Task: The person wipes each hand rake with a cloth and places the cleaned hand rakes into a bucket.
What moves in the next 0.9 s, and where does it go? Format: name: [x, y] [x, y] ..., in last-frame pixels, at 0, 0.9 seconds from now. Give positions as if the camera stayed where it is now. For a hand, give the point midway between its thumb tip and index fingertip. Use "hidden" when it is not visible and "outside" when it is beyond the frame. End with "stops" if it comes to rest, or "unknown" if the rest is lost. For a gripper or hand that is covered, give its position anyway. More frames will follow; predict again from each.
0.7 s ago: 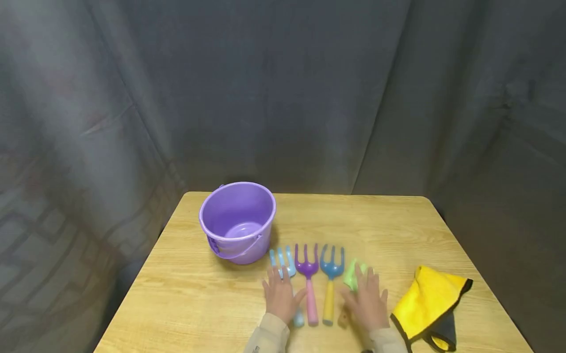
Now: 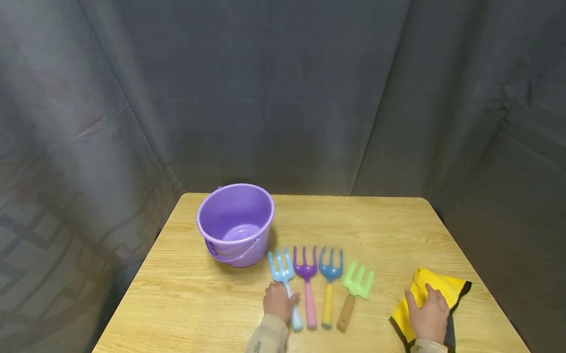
right hand: [426, 293] [446, 317]

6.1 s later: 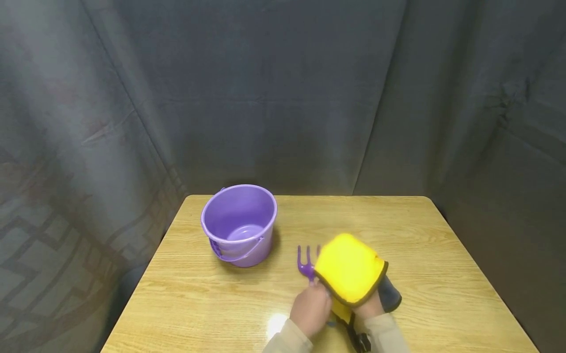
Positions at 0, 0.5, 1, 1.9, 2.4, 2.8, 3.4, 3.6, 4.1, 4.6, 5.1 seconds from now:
yellow and dark gray cloth: hidden hidden [376, 271] [369, 275] [387, 276] [388, 275] [356, 271] [354, 270] [359, 271] [364, 271] [367, 271]
left hand: [329, 303] [333, 299] [335, 301] [335, 303] [328, 300] [326, 299] [330, 300] [331, 298] [339, 299] [338, 303] [342, 308]

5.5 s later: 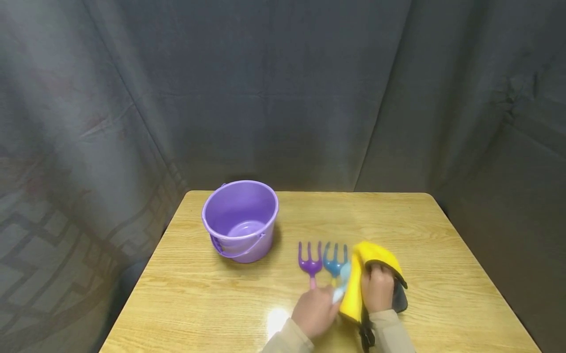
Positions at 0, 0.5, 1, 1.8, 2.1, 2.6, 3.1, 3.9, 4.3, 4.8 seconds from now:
light blue hand rake: [341, 289] [341, 291] [342, 292] [341, 292] [339, 291] [332, 286] [327, 279] [327, 290] [328, 288] [331, 284]
yellow and dark gray cloth: [368, 269] [367, 272] [373, 274] [376, 275] [382, 275] [394, 271] [385, 275] [355, 268] stops
left hand: [343, 303] [342, 304] [342, 306] [343, 308] [341, 307] [331, 302] [328, 293] [330, 298] [334, 296] [336, 294]
right hand: [374, 271] [380, 262] [390, 258] [397, 256] [408, 256] [420, 255] [399, 260] [340, 278] [345, 274] [349, 271]

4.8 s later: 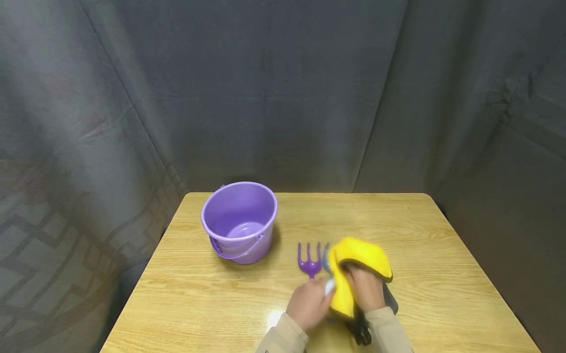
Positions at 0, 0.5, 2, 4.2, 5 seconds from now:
light blue hand rake: [331, 284] [333, 283] [321, 264] [323, 256] [328, 262]
yellow and dark gray cloth: [356, 267] [355, 267] [370, 270] [334, 287] hidden
left hand: [335, 294] [336, 295] [324, 276] [323, 259] [331, 274]
right hand: [348, 272] [358, 263] [399, 245] [356, 248] unknown

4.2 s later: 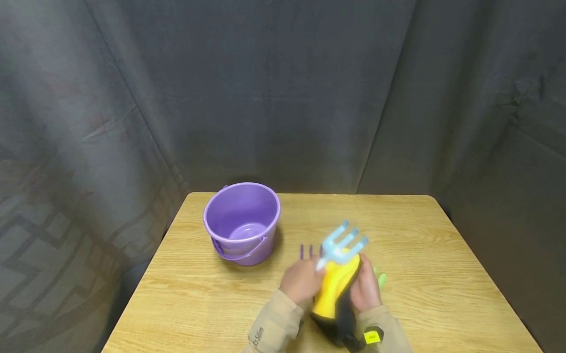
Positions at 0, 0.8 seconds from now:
left hand: [327, 262] [335, 277]

